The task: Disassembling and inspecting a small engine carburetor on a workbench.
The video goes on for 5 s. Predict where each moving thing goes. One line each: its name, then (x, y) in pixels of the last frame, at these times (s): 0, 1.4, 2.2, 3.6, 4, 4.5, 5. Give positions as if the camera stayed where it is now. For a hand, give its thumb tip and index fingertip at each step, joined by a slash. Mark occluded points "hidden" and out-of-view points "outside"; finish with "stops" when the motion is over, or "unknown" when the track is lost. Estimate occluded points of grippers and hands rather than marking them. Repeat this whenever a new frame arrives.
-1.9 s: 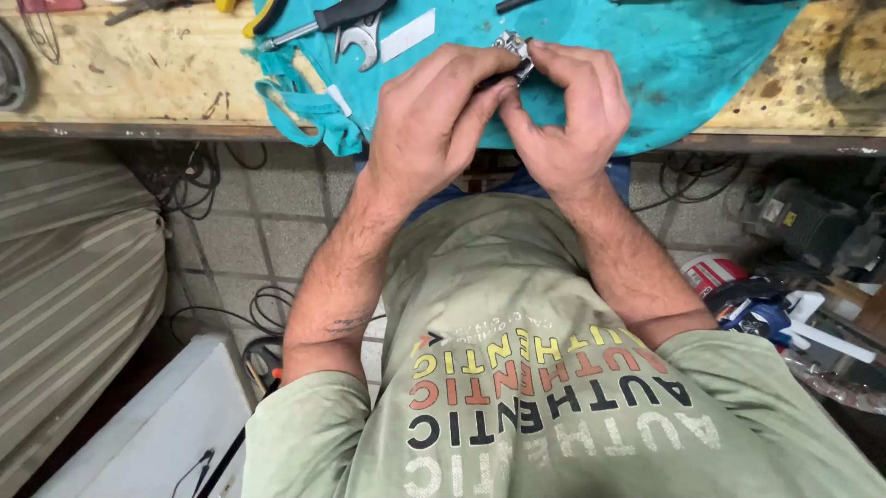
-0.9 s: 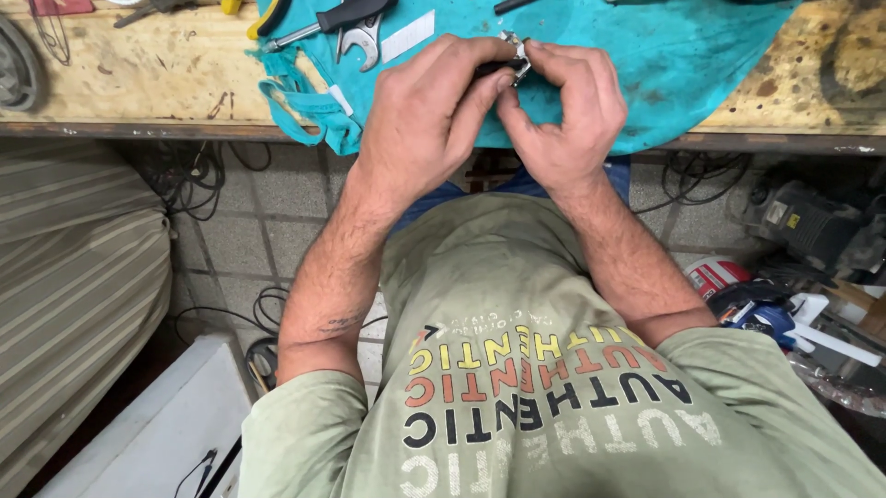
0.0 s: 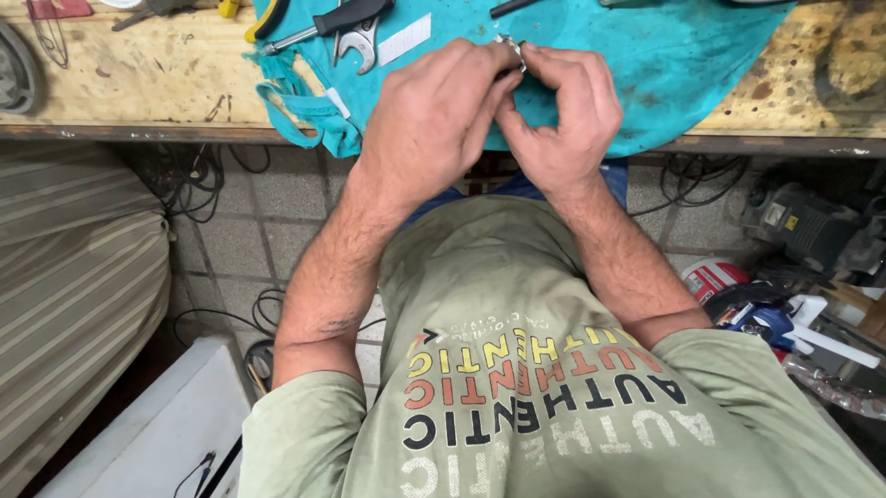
small metal carburetor: (512, 55) (509, 59) (508, 63) (508, 70) (505, 75) (508, 74) (514, 76)
black tweezers: hidden hidden (477, 90) (462, 103) (427, 72) (462, 74) (483, 55)
left hand: (508, 82)/(513, 52) (502, 80)/(507, 48) (496, 101)/(496, 68) (476, 114)/(468, 91) (425, 91)/(417, 64) (497, 111)/(489, 87) (491, 96)/(483, 69)
right hand: (504, 88)/(528, 54) (502, 87)/(525, 55) (506, 94)/(531, 57) (505, 99)/(559, 78) (500, 99)/(553, 95) (508, 97)/(550, 67) (505, 95)/(541, 54)

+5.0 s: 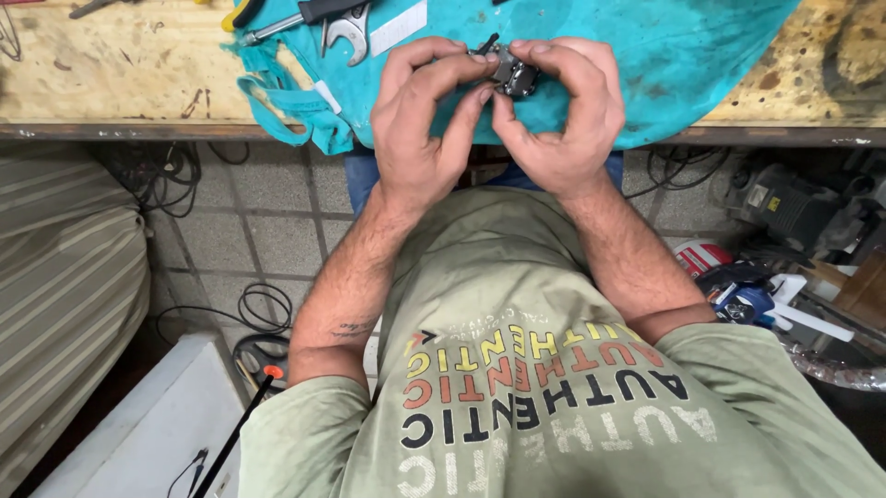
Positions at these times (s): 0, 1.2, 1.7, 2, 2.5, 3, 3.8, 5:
small metal carburetor: (511, 72) (514, 75) (526, 71) (533, 80) (534, 94) (546, 106) stops
black tweezers: (479, 50) (499, 34) (509, 53) (511, 61) (516, 63) (526, 75) hidden hidden
left hand: (488, 93)/(480, 65) (496, 96)/(498, 51) (512, 109)/(510, 79) (523, 114)/(512, 85) (535, 124)/(516, 89) (518, 125)/(528, 94) (526, 119)/(527, 86) (494, 76)/(489, 47)
right hand: (502, 90)/(540, 50) (510, 106)/(539, 44) (511, 101)/(540, 40) (522, 109)/(542, 52) (525, 116)/(545, 58) (522, 122)/(549, 65) (518, 130)/(539, 67) (523, 126)/(536, 68)

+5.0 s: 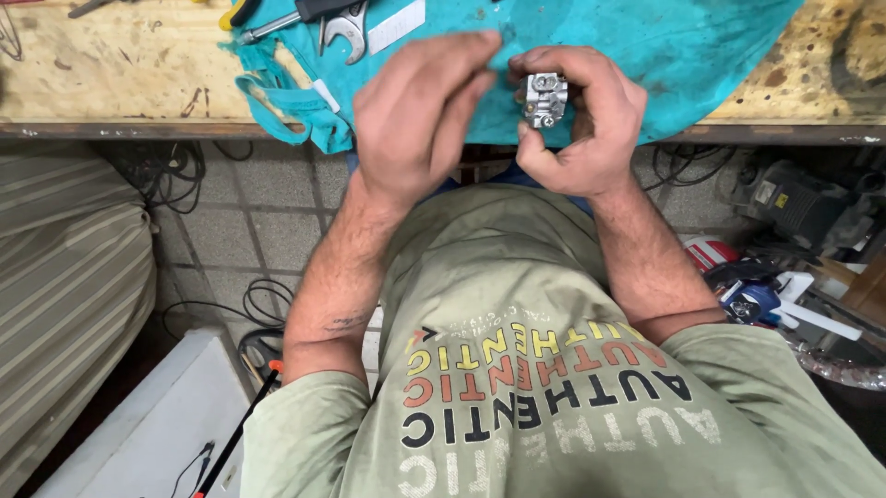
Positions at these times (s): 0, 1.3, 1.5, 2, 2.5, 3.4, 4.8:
small metal carburetor: (544, 100) (526, 96) (526, 98) (527, 95) (523, 97) (516, 84) (510, 87)
left hand: (492, 73)/(487, 43) (462, 90)/(457, 69) (464, 98)/(456, 79) (481, 106)/(477, 83) (493, 81)/(503, 48) (501, 89)/(492, 78) (492, 83)/(477, 82)
right hand: (523, 123)/(535, 64) (503, 104)/(529, 62) (500, 107)/(539, 65) (495, 118)/(547, 69) (499, 114)/(547, 70) (501, 86)/(519, 61) (500, 93)/(508, 60)

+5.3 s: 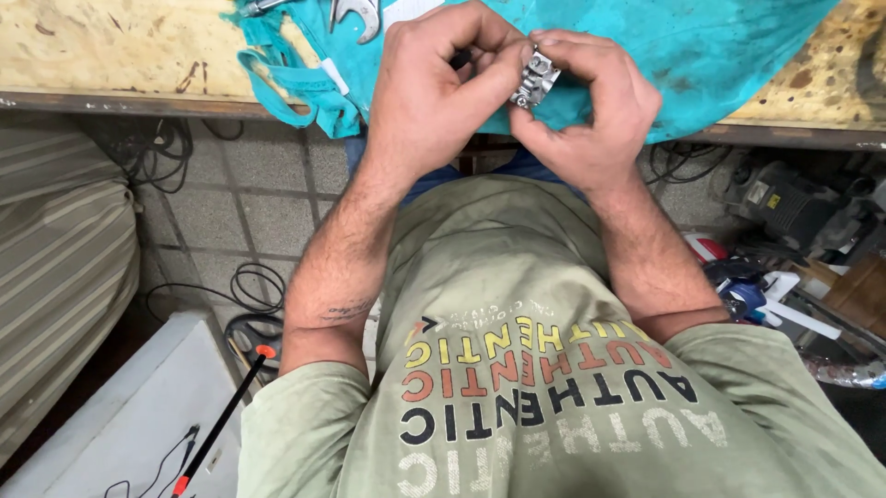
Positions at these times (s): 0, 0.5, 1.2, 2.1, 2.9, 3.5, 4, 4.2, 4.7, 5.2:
small metal carburetor: (536, 79) (555, 81) (570, 71) (564, 39) (564, 27) (566, 26) (565, 28) (568, 27) (599, 53) (599, 59)
black tweezers: (461, 58) (457, 81) (458, 85) (443, 71) (446, 74) (441, 69) (440, 75) (443, 78) hidden hidden
left hand: (519, 59)/(508, 69) (520, 85)/(539, 44) (536, 93)/(540, 59) (519, 65)/(517, 28) (522, 57)/(513, 18) (523, 58)/(513, 25) (524, 64)/(511, 32) (528, 59)/(515, 29) (591, 102)/(584, 71) (597, 109)/(588, 81)
right hand: (519, 93)/(552, 44) (538, 111)/(558, 35) (588, 104)/(588, 31) (584, 78)/(605, 1) (577, 74)/outside (581, 70)/outside (584, 71)/outside (588, 68)/outside (601, 83)/(598, 5) (596, 91)/(593, 7)

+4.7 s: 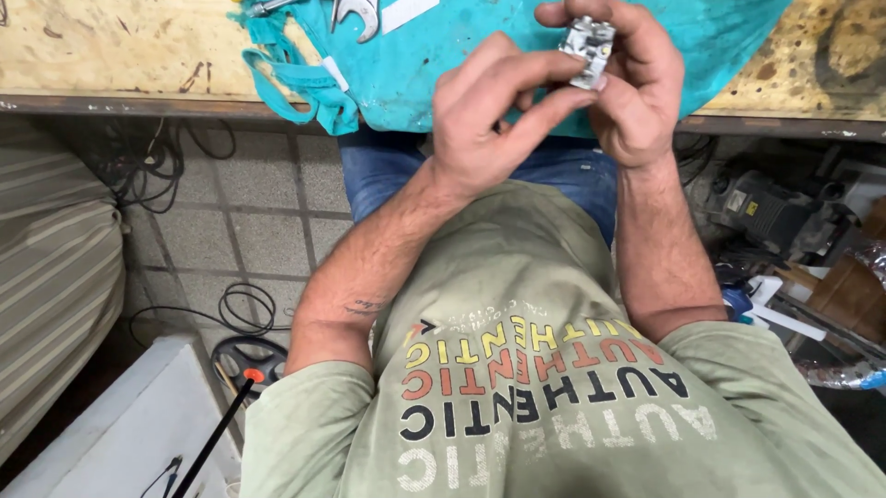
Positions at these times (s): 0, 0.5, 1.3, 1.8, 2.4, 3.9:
small metal carburetor: (587, 50) (587, 55) (572, 60) (593, 28) (589, 23) (564, 41)
left hand: (580, 95)/(574, 65) (586, 103)/(578, 74) (567, 106)/(558, 79) (482, 70)/(472, 36) (477, 35)/outside outside
right hand: (589, 81)/(585, 6) (585, 87)/(581, 8) (551, 105)/(569, 14) (573, 75)/outside (563, 68)/outside (546, 89)/outside

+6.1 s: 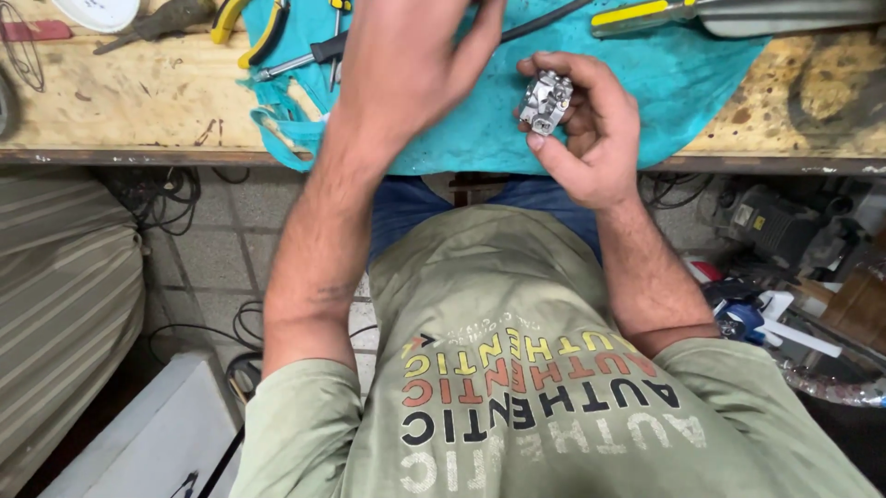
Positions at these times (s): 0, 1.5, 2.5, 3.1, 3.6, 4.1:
small metal screwdriver bit: hidden (528, 131) (517, 125) (513, 125) (506, 122) (489, 114)
right hand: (536, 137)/(548, 58) (539, 134)/(554, 57) (522, 132)/(548, 56) (520, 130)/(545, 56) (520, 130)/(543, 57) (505, 137)/(536, 61)

